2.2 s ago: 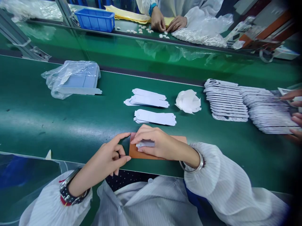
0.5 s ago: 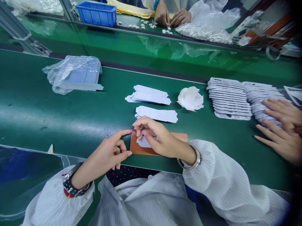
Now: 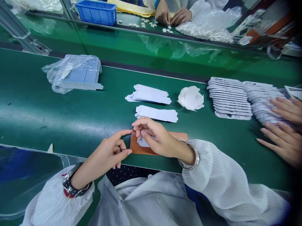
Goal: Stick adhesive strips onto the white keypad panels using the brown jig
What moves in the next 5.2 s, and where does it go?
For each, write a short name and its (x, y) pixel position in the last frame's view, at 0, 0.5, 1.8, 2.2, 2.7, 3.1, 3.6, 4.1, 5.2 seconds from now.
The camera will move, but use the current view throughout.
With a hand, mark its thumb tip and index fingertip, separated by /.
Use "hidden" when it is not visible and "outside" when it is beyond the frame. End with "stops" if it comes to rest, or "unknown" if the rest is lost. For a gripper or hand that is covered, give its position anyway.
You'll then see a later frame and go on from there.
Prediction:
blue adhesive strip with white backing: (145, 142) (146, 142) (154, 142) (166, 144) (168, 144) (171, 144) stops
left hand: (132, 149)/(133, 134) (135, 153)/(138, 142) (136, 156)/(139, 141) (133, 149)/(140, 140) (128, 152)/(140, 139) (139, 142)/(138, 150) (139, 139)/(138, 147) (135, 140)/(136, 146) (136, 141)/(136, 146)
right hand: (143, 133)/(132, 128) (143, 134)/(132, 128) (142, 139)/(140, 139) (137, 143)/(142, 149) (141, 139)/(140, 147) (142, 139)/(141, 146) (141, 140)/(139, 146) (144, 141)/(142, 147) (142, 140)/(143, 150)

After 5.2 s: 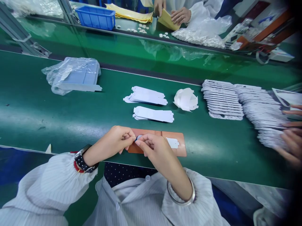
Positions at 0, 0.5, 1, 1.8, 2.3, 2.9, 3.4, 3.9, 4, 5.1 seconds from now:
left hand: (133, 140)/(134, 145) (133, 142)/(138, 141) (132, 154)/(137, 145) (123, 159)/(134, 144) (127, 174)/(141, 168) (129, 169)/(141, 165) (123, 155)/(134, 142) (124, 156)/(134, 143) (125, 155)/(134, 142) (128, 149)/(136, 140)
right hand: (139, 140)/(140, 149) (144, 136)/(142, 148) (141, 134)/(141, 147) (142, 135)/(138, 135) (135, 146)/(134, 141) (136, 142)/(139, 142) (138, 141)/(139, 147) stops

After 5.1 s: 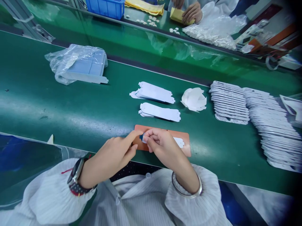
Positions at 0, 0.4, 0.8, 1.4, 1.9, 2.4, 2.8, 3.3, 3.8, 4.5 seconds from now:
blue adhesive strip with white backing: (176, 142) (178, 142) (178, 143) (180, 142) (181, 142) (182, 142) (180, 142) (183, 141) (181, 141) (173, 139)
left hand: (134, 145)/(142, 137) (138, 135)/(140, 139) stops

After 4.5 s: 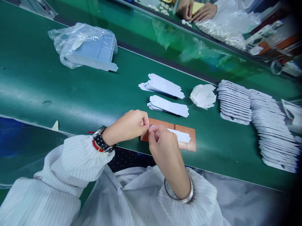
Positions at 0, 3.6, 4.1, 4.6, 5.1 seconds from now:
blue adhesive strip with white backing: (174, 134) (167, 133) stops
white keypad panel: hidden hidden hidden (177, 168) (182, 146)

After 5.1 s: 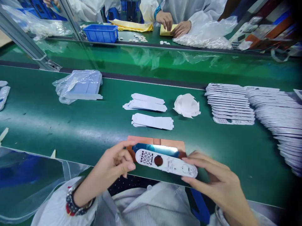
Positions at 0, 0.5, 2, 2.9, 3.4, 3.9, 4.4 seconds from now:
white keypad panel: (166, 164) (161, 154) (152, 156) (154, 151) (80, 124) (9, 99) (14, 90)
left hand: (138, 160)/(139, 146) (138, 153)/(141, 145) (133, 149)/(138, 148) (148, 151)/(154, 154) unknown
right hand: (182, 175)/(178, 162) (173, 158)/(170, 149) (163, 154)/(162, 147) (162, 153)/(159, 154) (167, 134)/(165, 129) (172, 124)/(165, 125) (173, 129)/(168, 131)

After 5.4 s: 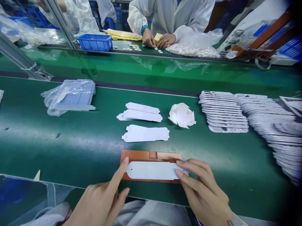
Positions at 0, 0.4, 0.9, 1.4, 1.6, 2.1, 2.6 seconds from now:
white adhesive strip: (155, 170) (151, 166) (151, 165) (159, 166) (158, 166) (161, 166) (157, 166)
left hand: (124, 187)/(128, 157) (122, 188)/(131, 164) (126, 184)/(126, 158) (127, 181)/(123, 150) (126, 179)/(125, 150) stops
right hand: (182, 175)/(173, 172) (179, 174)/(167, 167) (191, 182)/(171, 168) (131, 163)/(129, 166) (131, 164)/(128, 168) (132, 164)/(128, 170) (129, 163)/(127, 168)

